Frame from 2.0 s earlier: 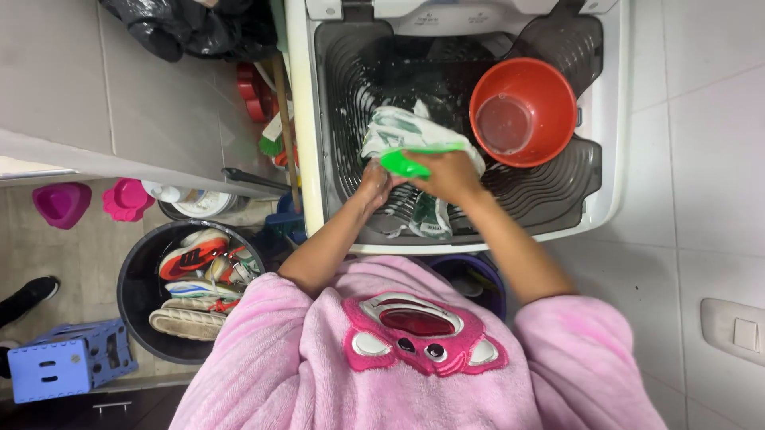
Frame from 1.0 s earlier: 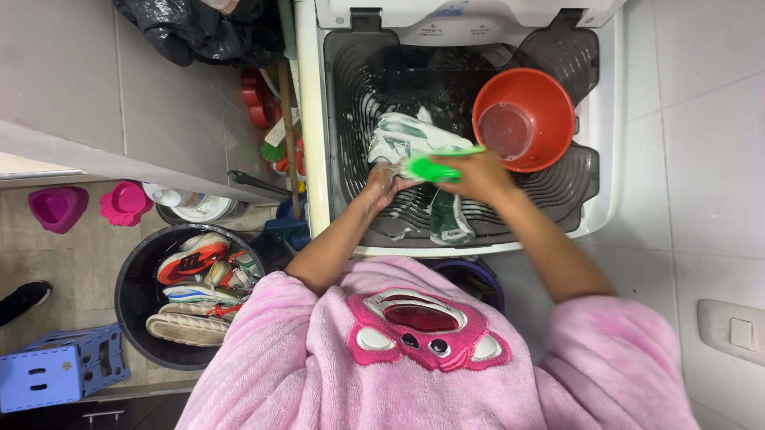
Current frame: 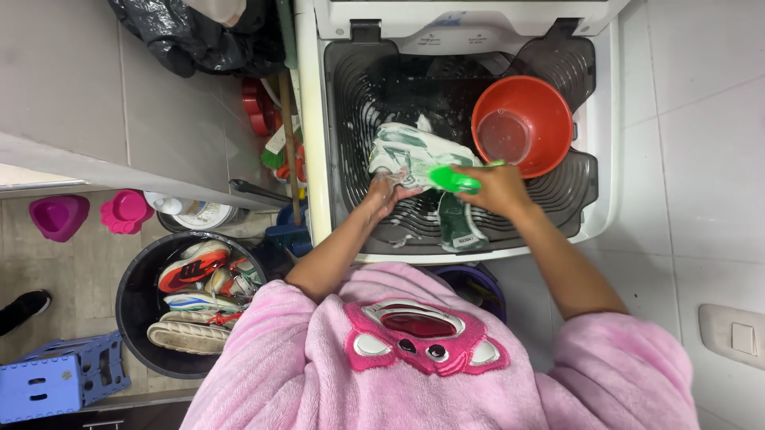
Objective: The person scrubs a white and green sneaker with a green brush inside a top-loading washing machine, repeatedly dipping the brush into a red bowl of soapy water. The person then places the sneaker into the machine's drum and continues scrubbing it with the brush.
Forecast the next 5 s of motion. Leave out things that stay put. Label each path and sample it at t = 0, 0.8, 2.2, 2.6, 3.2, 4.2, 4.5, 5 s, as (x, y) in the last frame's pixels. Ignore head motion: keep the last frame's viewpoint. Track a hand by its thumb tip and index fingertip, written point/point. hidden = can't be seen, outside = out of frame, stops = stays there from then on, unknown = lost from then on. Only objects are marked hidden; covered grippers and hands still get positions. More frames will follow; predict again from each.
white and green sneaker: (417, 154) (417, 155) (417, 168) (415, 156) (438, 148) (430, 158) stops
green scrub brush: (461, 178) (470, 171) (401, 131) (453, 165) (499, 175) (436, 124) (460, 138) (413, 115)
left hand: (401, 172)/(404, 169) (405, 178)/(402, 175) (403, 181)/(404, 174) (399, 181)/(400, 175) (424, 138)/(409, 140) (422, 172)/(389, 131) stops
right hand: (461, 196)/(455, 170) (465, 181)/(469, 155) (403, 146)/(399, 122) (442, 174)/(442, 146) (492, 181)/(505, 158) (433, 134)/(437, 117) (459, 151)/(462, 127) (413, 124)/(413, 104)

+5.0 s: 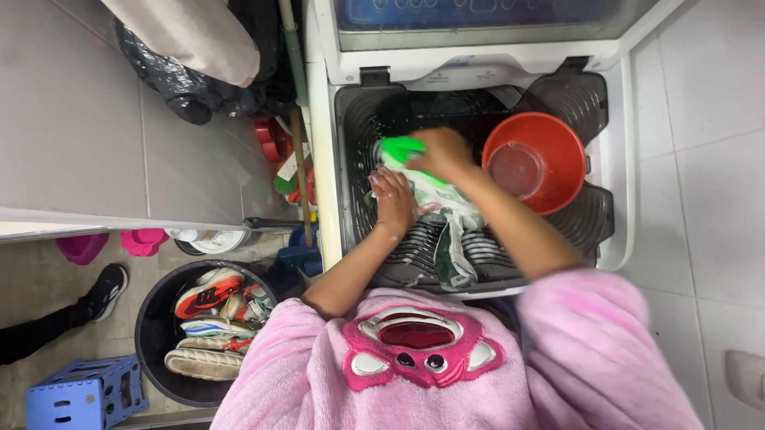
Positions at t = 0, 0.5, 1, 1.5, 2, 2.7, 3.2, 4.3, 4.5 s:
white and green sneaker: (430, 193) (428, 190) (425, 192) (424, 192) (424, 191) (436, 188) (442, 199) (450, 206) (447, 185)
green scrub brush: (412, 158) (457, 175) (426, 166) (441, 176) (439, 172) (546, 237) (556, 237) (536, 182) (516, 178)
left hand: (427, 210)/(393, 172) (434, 205)/(388, 169) (421, 209)/(387, 168) (428, 208)/(389, 168) (432, 207)/(393, 170) (425, 232)/(419, 209) (483, 296)/(462, 247) (439, 209)/(429, 192) (418, 225)/(427, 190)
right hand: (412, 168)/(411, 147) (453, 190)/(457, 163) (427, 181)/(425, 155) (443, 194)/(443, 168) (440, 187)/(441, 161) (538, 244)/(559, 222) (547, 244)/(566, 223) (540, 179)/(545, 163) (520, 176)/(524, 161)

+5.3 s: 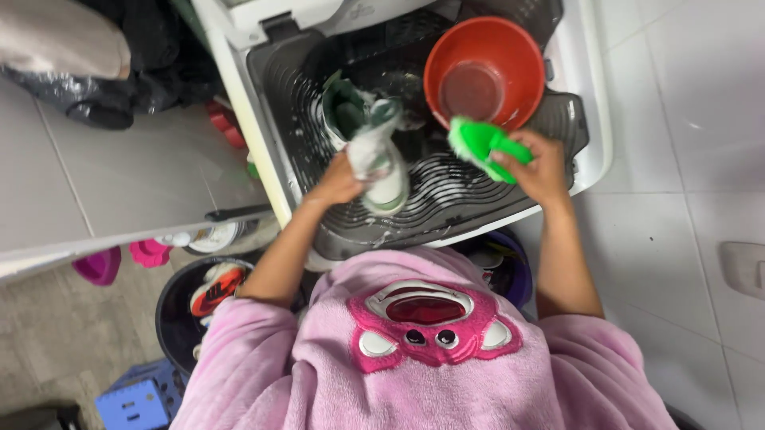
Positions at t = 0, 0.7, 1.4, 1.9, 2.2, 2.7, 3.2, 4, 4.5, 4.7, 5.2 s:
white and green sneaker: (371, 146) (347, 165) (368, 162) (377, 147) (386, 153) (383, 145) (383, 152) (379, 150) (349, 144) (334, 139) (314, 129)
green scrub brush: (486, 148) (374, 217) (402, 196) (381, 201) (411, 187) (386, 199) (419, 190) (411, 184) (434, 148) (381, 146) (341, 142)
left hand: (382, 173)/(379, 151) (349, 199)/(360, 191) (374, 173)/(373, 179) (382, 177)/(378, 179) (393, 175)/(397, 177) (385, 178)/(392, 175) (389, 171)/(394, 172) (392, 165)/(392, 171) (363, 141)/(350, 122) (346, 127)/(330, 118) (325, 126)/(312, 120)
right hand: (490, 157)/(502, 144) (362, 213)/(385, 220) (410, 176)/(413, 186) (388, 178)/(391, 180) (418, 165)/(423, 169) (393, 176)/(397, 181) (431, 168)/(433, 184) (421, 165)/(423, 174) (443, 131)/(452, 148) (387, 120)/(401, 144) (330, 122)/(365, 129)

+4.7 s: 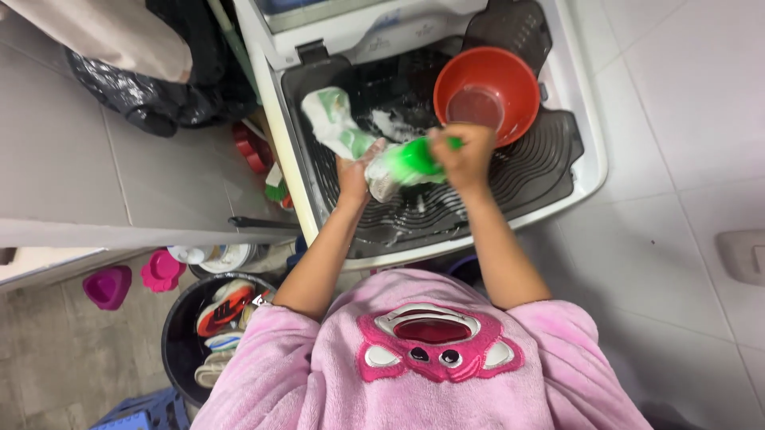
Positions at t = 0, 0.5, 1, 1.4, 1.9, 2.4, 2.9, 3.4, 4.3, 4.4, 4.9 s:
white and green sneaker: (372, 155) (353, 146) (360, 158) (365, 169) (370, 176) (374, 182) (377, 187) (377, 186) (376, 158) (378, 160) (361, 145)
green scrub brush: (422, 158) (388, 150) (403, 127) (411, 121) (407, 150) (397, 155) (373, 150) (378, 150) (420, 140) (410, 145) (394, 164)
left hand: (385, 143)/(370, 136) (366, 142)/(352, 137) (363, 145)/(349, 141) (367, 157)/(353, 152) (378, 157)/(362, 149) (376, 169)/(363, 153) (369, 168)/(355, 152) (374, 163)/(360, 149) (378, 149)/(368, 143) stops
right hand: (429, 133)/(440, 156) (380, 131)/(411, 139) (389, 108)/(428, 93) (418, 78)/(418, 88) (396, 125)/(419, 109) (390, 131)/(413, 115) (378, 169)/(367, 140) (383, 177)/(370, 140) (410, 159)/(404, 125) (397, 152)/(397, 134) (367, 194)/(384, 153)

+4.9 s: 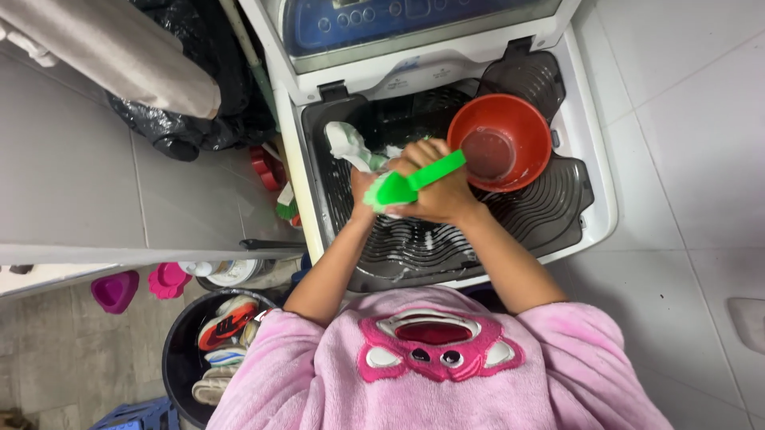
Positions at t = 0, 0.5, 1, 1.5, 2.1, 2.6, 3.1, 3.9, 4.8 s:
white and green sneaker: (373, 164) (392, 174) (392, 179) (383, 164) (389, 166) (397, 174) (385, 166) (399, 167) (401, 170)
green scrub brush: (406, 185) (437, 152) (437, 154) (417, 181) (429, 173) (442, 164) (427, 169) (443, 175) (459, 166)
left hand: (391, 167)/(381, 165) (388, 148)/(363, 147) (427, 194)/(397, 156) (429, 196)/(420, 164) (435, 198)/(416, 166) (429, 190)/(408, 164) (431, 193)/(418, 167) (433, 218)/(425, 195) (429, 191)/(412, 174)
right hand: (379, 213)/(397, 175) (410, 175)/(423, 142) (430, 160)/(425, 145) (398, 194)/(402, 176) (421, 160)/(418, 166) (424, 194)/(421, 145) (412, 181)/(409, 159) (424, 198)/(413, 180) (440, 180)/(433, 153)

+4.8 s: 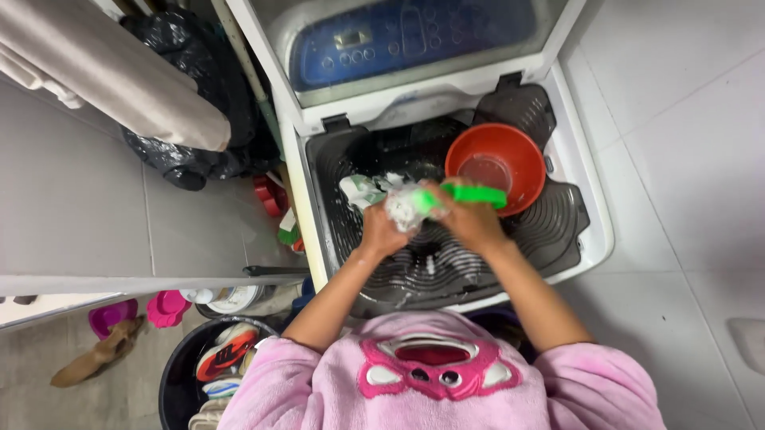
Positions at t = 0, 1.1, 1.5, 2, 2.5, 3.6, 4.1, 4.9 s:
white and green sneaker: (394, 201) (383, 192) (390, 188) (392, 190) (391, 196) (390, 236) (390, 236) (387, 208)
green scrub brush: (449, 197) (426, 203) (434, 175) (434, 157) (421, 166) (398, 185) (406, 196) (427, 200)
left hand: (421, 221)/(405, 204) (419, 223)/(417, 202) (415, 209)/(398, 174) (397, 214)/(408, 142) (410, 197)/(390, 162) (401, 217)/(385, 184) (402, 210)/(391, 191) (399, 212)/(388, 183)
right hand: (432, 211)/(425, 185) (399, 212)/(397, 190) (415, 187)/(412, 160) (426, 151)/(414, 119) (399, 177)/(394, 142) (365, 193)/(361, 164) (375, 204)/(376, 170) (401, 202)/(414, 169)

